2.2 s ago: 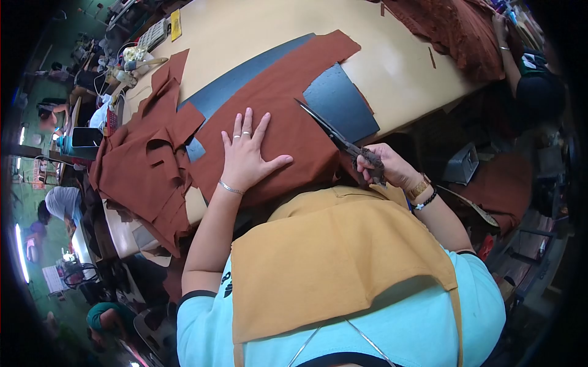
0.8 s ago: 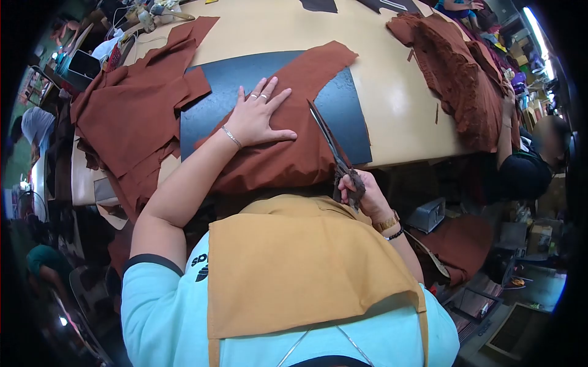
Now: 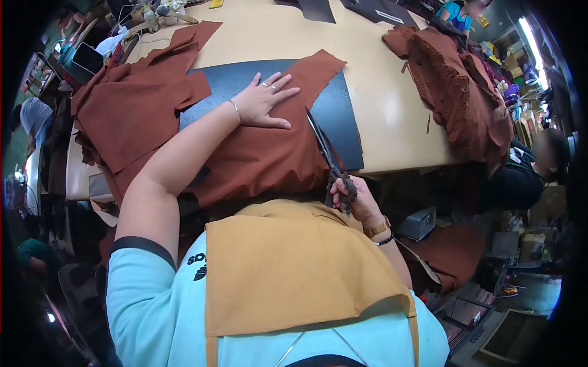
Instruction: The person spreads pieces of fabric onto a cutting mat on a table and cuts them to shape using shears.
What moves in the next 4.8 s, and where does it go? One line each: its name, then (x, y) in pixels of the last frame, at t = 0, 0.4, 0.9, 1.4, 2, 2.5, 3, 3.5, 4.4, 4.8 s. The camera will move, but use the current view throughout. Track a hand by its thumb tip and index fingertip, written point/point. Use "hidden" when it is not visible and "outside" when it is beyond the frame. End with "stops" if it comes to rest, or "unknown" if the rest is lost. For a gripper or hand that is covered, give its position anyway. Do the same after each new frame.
large metal shears: (331, 163) (332, 164) (331, 164) (330, 162) (330, 160) (329, 159) (328, 156) (329, 156) (345, 149) (346, 152)
rust-brown fabric panel: (271, 147) (273, 148) (276, 149) (279, 150) hidden hidden (299, 154) (300, 158) (301, 165) (278, 157)
right hand: (337, 180)/(335, 189) (336, 179)/(334, 187) (336, 177)/(333, 185) (336, 176)/(332, 183) (335, 176)/(331, 185) (334, 175)/(329, 184) (333, 171)/(328, 182) (334, 168)/(327, 180) (358, 155)/(342, 166) (358, 160)/(344, 172)

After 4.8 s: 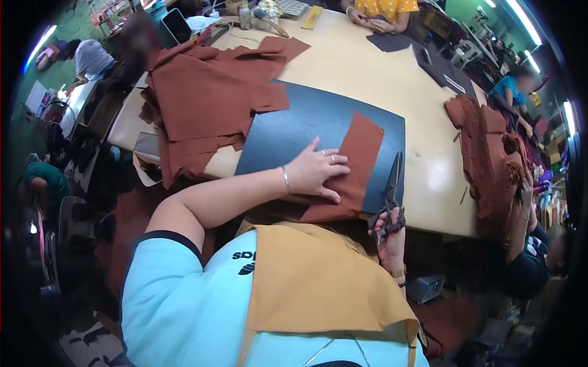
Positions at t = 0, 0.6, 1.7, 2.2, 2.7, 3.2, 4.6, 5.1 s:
large metal shears: (390, 200) (426, 200) (444, 191) stops
rust-brown fabric panel: (347, 183) (227, 100) (220, 75) (223, 73) (215, 74) stops
left hand: (339, 193)/(341, 170) (162, 26)/(166, 21) (299, 79)/(296, 64) (298, 74)/(296, 72) (410, 218)/(416, 215) (409, 221)/(410, 212) (407, 222)/(414, 214) (348, 203)/(355, 192)
right hand: (399, 209)/(383, 216) (426, 207)/(420, 213) (428, 222)/(420, 227) (423, 204)/(423, 209) (456, 209)/(448, 205) (457, 163)/(459, 164) (423, 314)/(430, 316) (418, 326)/(424, 326)

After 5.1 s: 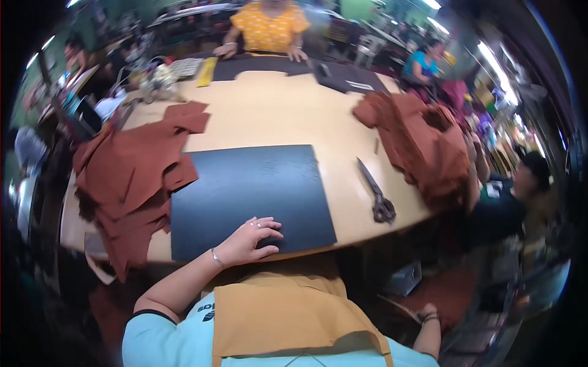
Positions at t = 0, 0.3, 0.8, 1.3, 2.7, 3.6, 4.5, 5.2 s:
large metal shears: (377, 193) (377, 193) (377, 193) (377, 193) (378, 190) (377, 192) (332, 257) (350, 239)
rust-brown fabric panel: (446, 295) (438, 292) (262, 158) (235, 178) (249, 180) (224, 208) (214, 204) (274, 179)
left hand: (277, 251)/(280, 238) (273, 246)/(274, 232) (241, 223)/(229, 197) (227, 182)/(219, 159) (245, 161)/(231, 139) (280, 189)/(280, 159) (245, 237)/(252, 209) (282, 226)/(292, 189)
right hand: (416, 313)/(423, 309) (465, 285)/(463, 283) (297, 223)/(292, 226) (301, 234)/(299, 242) (371, 206)/(373, 202) (379, 211)/(384, 209) (345, 274)/(341, 283) (351, 258)/(348, 262)

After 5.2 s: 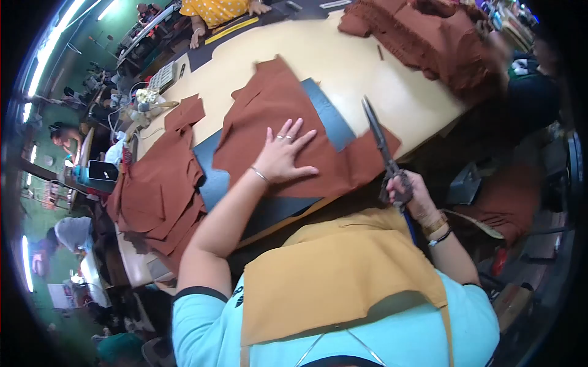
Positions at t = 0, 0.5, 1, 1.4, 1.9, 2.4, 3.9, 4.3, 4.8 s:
large metal shears: (388, 160) (384, 170) (360, 182) (372, 177) (370, 192) (372, 190) (346, 193) (347, 194) (350, 196)
rust-brown fabric panel: (271, 128) (248, 124) (241, 133) (246, 139) (248, 139) (250, 142) (239, 149) stops
left hand: (310, 171)/(305, 130) (273, 189)/(258, 137) (293, 208)/(281, 171) (302, 213)/(293, 178) (309, 194)/(300, 166) (314, 209)/(315, 183) (304, 210)/(312, 199) (307, 211)/(315, 197) (301, 204)/(309, 189)
right hand: (393, 181)/(391, 186) (386, 189)/(384, 193) (371, 201)/(374, 205) (382, 196)/(384, 201) (386, 208)/(391, 212) (392, 204)/(396, 209) (373, 198)/(374, 207) (368, 206)/(374, 208) (368, 209)/(372, 210)

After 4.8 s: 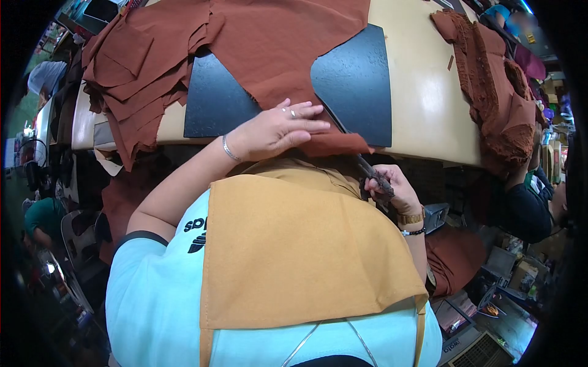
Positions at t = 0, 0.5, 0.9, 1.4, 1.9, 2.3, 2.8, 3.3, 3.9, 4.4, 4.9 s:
large metal shears: (359, 160) (359, 153) (362, 153) (361, 153) (361, 154) (358, 144) (359, 146) (362, 149) (362, 150) (358, 141) (360, 142)
left hand: (308, 135)/(323, 124) (296, 117)/(290, 67) unknown
right hand: (366, 183)/(369, 186) (369, 177)/(369, 182) (372, 178)/(374, 183) (371, 176)/(373, 181) (370, 177)/(370, 183) (368, 167)/(365, 174) (370, 166)/(368, 175) (374, 173)/(373, 182) (372, 173)/(373, 180) (371, 169)/(370, 176) (372, 166)/(370, 175)

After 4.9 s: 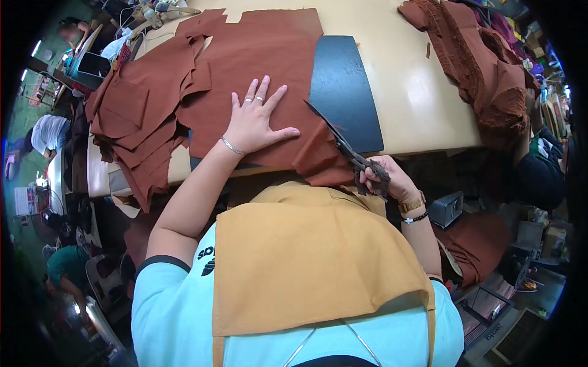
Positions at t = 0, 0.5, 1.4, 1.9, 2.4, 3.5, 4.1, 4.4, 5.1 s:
right hand: (364, 172)/(366, 180) (364, 173)/(364, 179) (361, 168)/(360, 180) (363, 169)/(360, 182) (364, 169)/(361, 181) (358, 170)/(357, 180) (355, 167)/(353, 175) stops

